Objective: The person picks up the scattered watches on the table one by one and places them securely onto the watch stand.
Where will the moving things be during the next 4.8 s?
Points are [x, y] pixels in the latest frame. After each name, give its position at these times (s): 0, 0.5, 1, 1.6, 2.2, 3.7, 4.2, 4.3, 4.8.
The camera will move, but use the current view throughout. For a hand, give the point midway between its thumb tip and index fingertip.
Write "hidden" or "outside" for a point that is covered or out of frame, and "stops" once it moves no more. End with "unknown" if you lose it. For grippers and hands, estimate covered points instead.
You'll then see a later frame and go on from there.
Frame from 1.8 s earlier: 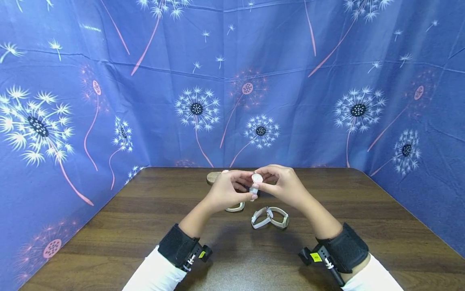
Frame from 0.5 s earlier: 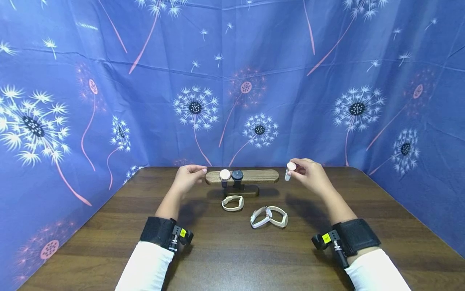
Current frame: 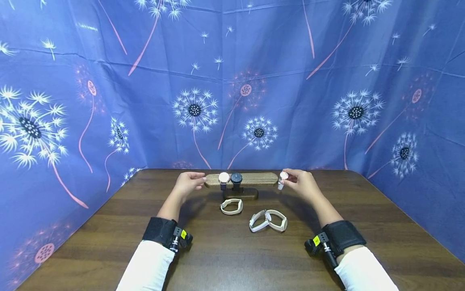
small rose-gold watch with pale strap: [283, 178] [277, 178] [274, 178] [269, 178] [267, 178] [246, 179] stops
left hand: [209, 177] [211, 181] [211, 180] [210, 179] [211, 180] [211, 180] [209, 180] [211, 180] [225, 203]
right hand: [288, 177] [280, 178] [278, 179] [273, 178] [270, 179] [249, 179] [255, 178] [259, 179] [271, 192]

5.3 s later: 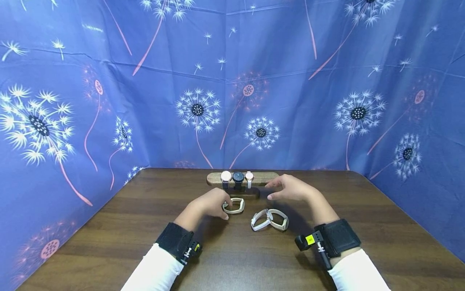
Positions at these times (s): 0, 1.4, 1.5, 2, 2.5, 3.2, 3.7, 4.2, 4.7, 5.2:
cream watch with cream strap: [234, 205] [246, 181] [246, 180] [249, 180] [248, 178] [249, 177] [245, 180] [243, 183] [242, 186] [234, 177]
left hand: [233, 214] [242, 188] [243, 187] [250, 187] [250, 179] [249, 182] [249, 180] [249, 183] [250, 185] [238, 178]
right hand: [271, 195] [259, 182] [258, 180] [254, 178] [250, 177] [253, 179] [251, 181] [254, 180] [254, 181] [255, 174]

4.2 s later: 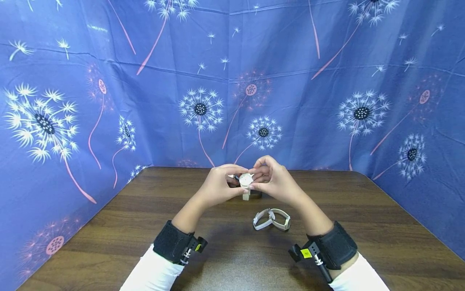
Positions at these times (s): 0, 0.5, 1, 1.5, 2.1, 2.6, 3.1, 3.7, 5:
cream watch with cream strap: [246, 183] [245, 185] [236, 177] [212, 163] [203, 172] [208, 179] [210, 178] [212, 178] [218, 179]
left hand: [252, 182] [253, 185] [241, 178] [217, 163] [208, 172] [213, 180] [214, 179] [218, 181] [224, 181]
right hand: [256, 179] [256, 181] [258, 174] [281, 158] [292, 167] [286, 179] [285, 181] stops

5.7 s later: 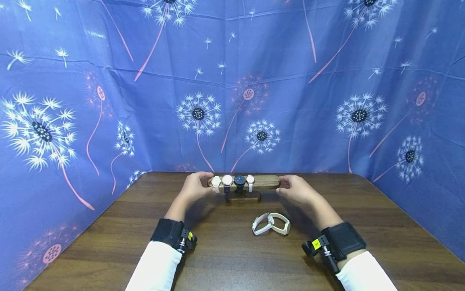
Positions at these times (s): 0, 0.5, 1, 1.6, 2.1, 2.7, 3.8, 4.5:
white watch with white strap: [262, 224] [262, 224] [262, 224] [262, 223] [260, 219] [256, 214] [249, 191] [252, 182]
left hand: [217, 183] [223, 189] [233, 204] [233, 205] [229, 203] [229, 199] [254, 193] [252, 181]
right hand: [284, 185] [281, 191] [269, 223] [272, 223] [271, 217] [268, 208] [254, 191] [254, 184]

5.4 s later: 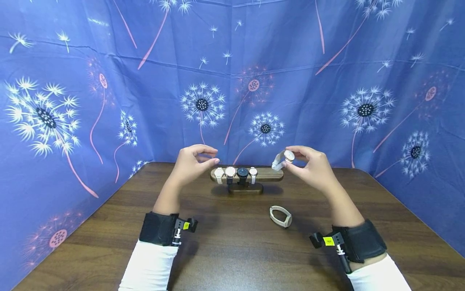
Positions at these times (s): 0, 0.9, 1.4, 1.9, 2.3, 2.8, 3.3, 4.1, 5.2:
white watch with white strap: [286, 158] [297, 170] [291, 175] [285, 175] [282, 175] [282, 175] [280, 174] stops
left hand: [222, 158] [214, 171] [218, 176] stops
right hand: [291, 158] [303, 170] [296, 176] [289, 176] [286, 176] [285, 176] stops

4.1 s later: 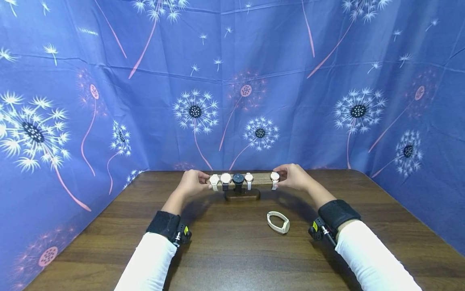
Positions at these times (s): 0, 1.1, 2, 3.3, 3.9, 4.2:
white watch with white strap: [275, 178] [272, 178] [268, 179] [257, 180] stops
right hand: [279, 180] [277, 182] [272, 182] [260, 181] [270, 186] [278, 202]

